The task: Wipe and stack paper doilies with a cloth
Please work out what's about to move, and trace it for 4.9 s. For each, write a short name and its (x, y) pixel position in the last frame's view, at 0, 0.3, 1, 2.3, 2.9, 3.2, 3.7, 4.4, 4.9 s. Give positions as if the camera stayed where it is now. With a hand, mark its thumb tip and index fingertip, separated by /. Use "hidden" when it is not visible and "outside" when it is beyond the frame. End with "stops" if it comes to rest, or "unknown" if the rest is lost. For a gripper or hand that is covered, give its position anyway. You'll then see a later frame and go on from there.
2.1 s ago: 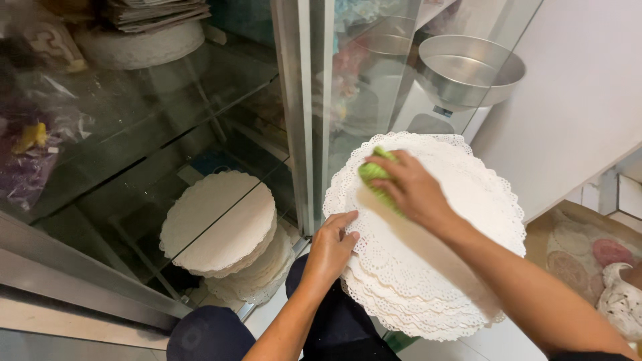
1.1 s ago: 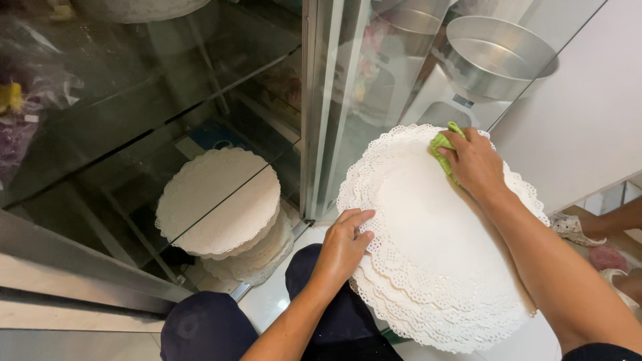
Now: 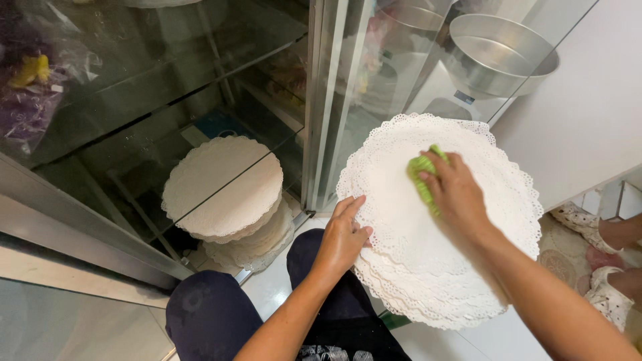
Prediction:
green cloth: (426, 175) (478, 166) (392, 230) (504, 177) (386, 163) (426, 149) (477, 158) (320, 340) (297, 276)
white paper doily: (439, 201) (439, 201) (439, 201) (439, 201) (439, 201) (439, 201) (439, 201) (420, 201) (320, 209)
left hand: (370, 234)/(363, 202) (373, 229)/(365, 198) (373, 238)/(367, 201) (374, 235)/(367, 200) (375, 241)/(368, 205) (375, 239)/(367, 203) (373, 236)/(365, 201) (346, 226)/(346, 197) (262, 244)/(255, 217)
right hand: (419, 176)/(422, 155) (476, 158)/(481, 143) (388, 239)/(388, 209) (499, 172)/(506, 148) (378, 162)/(376, 143) (420, 145)/(422, 129) (475, 154)/(474, 141) (314, 335)/(296, 319) (291, 250)/(295, 257)

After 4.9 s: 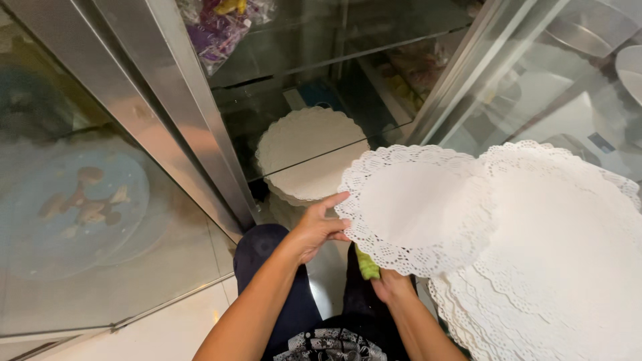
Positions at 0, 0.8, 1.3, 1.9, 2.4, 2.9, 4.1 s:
green cloth: (368, 265) (365, 191) (360, 191) (364, 196) (370, 285) (586, 250) (548, 258)
white paper doily: (416, 210) (319, 144) (319, 150) (315, 153) stops
left hand: (351, 222)/(348, 194) (297, 177)/(279, 159) (301, 182)/(283, 166) (301, 189)/(283, 170) (354, 196)/(355, 182) (468, 260)/(472, 230) (491, 259)/(498, 229)
right hand: (370, 238)/(372, 246) (375, 180)/(369, 175) (370, 179)/(365, 177) (374, 184)/(372, 182) (373, 276)/(356, 250) (593, 242)/(602, 214) (540, 256)/(553, 227)

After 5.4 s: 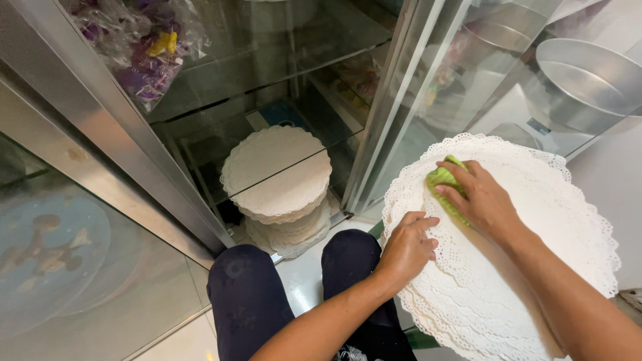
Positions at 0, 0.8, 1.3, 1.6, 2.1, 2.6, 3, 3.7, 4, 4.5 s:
green cloth: (447, 186) (539, 186) (446, 228) (488, 229) (579, 245) (383, 317) (329, 269) (331, 202) (330, 202) (322, 210)
white paper doily: (498, 226) (498, 226) (498, 226) (498, 226) (501, 220) (464, 209) (385, 202) (282, 164) (277, 168) (276, 171)
left hand: (432, 242)/(434, 223) (438, 241)/(438, 220) (426, 232)/(430, 215) (430, 236)/(431, 211) (428, 235)/(431, 211) (398, 222)/(395, 196) (321, 227)/(319, 208) (257, 196)/(246, 185) (255, 202)/(243, 190) (262, 206)/(248, 193)
right hand: (437, 187)/(440, 165) (533, 178)/(543, 167) (441, 227)/(443, 196) (485, 226)/(492, 200) (573, 233)/(580, 212) (384, 319)/(369, 287) (328, 246)/(325, 251) (337, 190)/(332, 189) (338, 190)/(333, 188) (324, 197)/(324, 194)

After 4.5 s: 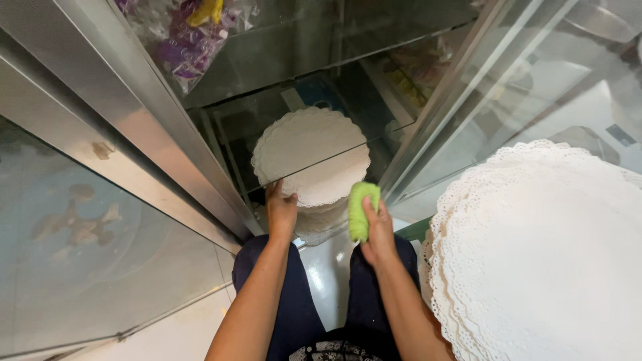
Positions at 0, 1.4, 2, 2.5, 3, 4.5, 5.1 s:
green cloth: (361, 210) (611, 289) (609, 288) (579, 265) (539, 237) (599, 219) (510, 292)
left hand: (295, 194)/(281, 179) (466, 288)/(469, 254) (478, 286)/(481, 253) (498, 274)/(503, 247) (483, 274)/(493, 256) (484, 275)/(488, 247) (481, 271)/(489, 245)
right hand: (366, 196)/(365, 192) (626, 280)/(631, 252) (623, 280)/(630, 254) (585, 261)/(585, 224) (525, 239)/(532, 206) (599, 205)/(602, 186) (507, 308)/(507, 270)

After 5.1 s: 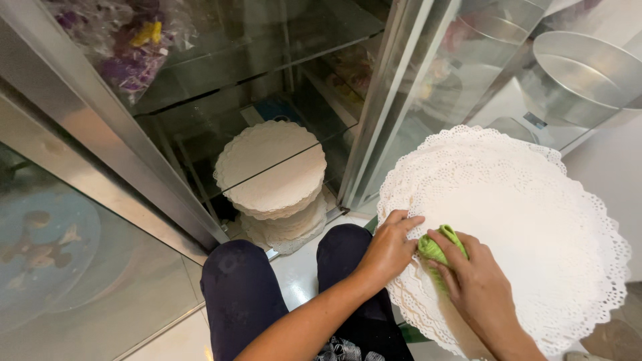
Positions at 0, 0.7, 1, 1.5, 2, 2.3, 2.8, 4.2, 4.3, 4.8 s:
green cloth: (437, 252) (545, 229) (514, 200) (462, 183) (452, 183) (503, 186) (562, 224) (321, 203) (322, 193) (327, 195)
white paper doily: (492, 229) (492, 229) (491, 231) (489, 230) (489, 230) (489, 230) (482, 238) (284, 160) (275, 156) (270, 165)
left hand: (416, 240)/(421, 217) (416, 241)/(421, 219) (415, 243)/(421, 219) (416, 241)/(418, 215) (411, 244)/(416, 220) (412, 242)/(416, 218) (405, 237)/(409, 216) (252, 188)/(245, 173) (247, 186)/(239, 171) (255, 200)/(243, 189)
right hand: (437, 266)/(433, 233) (542, 221)/(550, 200) (511, 194)/(511, 174) (457, 182)/(457, 154) (445, 181)/(446, 160) (502, 173)/(505, 157) (562, 220)/(572, 184) (329, 183)/(322, 183) (331, 179)/(324, 178) (335, 183)/(332, 180)

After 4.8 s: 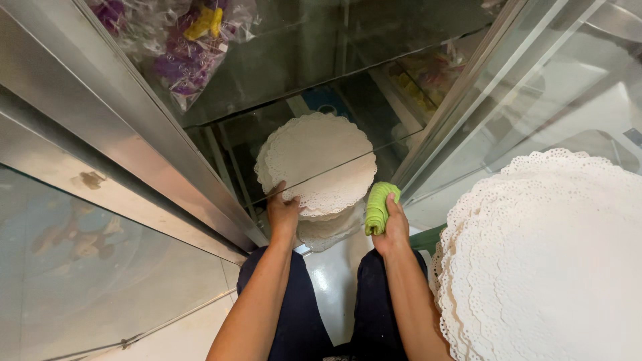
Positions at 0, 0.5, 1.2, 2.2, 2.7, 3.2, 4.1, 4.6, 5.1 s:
green cloth: (380, 207) (359, 241) outside (541, 305) (627, 273) (555, 245) (592, 222) outside (552, 324)
left hand: (299, 200)/(287, 186) (300, 206)/(285, 184) (471, 293)/(478, 258) (512, 310)/(529, 301) (505, 303)/(514, 279) (509, 304)/(517, 280) (509, 303)/(512, 277) (511, 305)/(513, 278) (513, 313)/(515, 275)
right hand: (391, 195)/(387, 190) (364, 225)/(361, 217) outside (541, 310)/(539, 270) (628, 266)/(635, 235) (550, 253)/(551, 219) (588, 218)/(590, 194) outside (544, 334)/(555, 298)

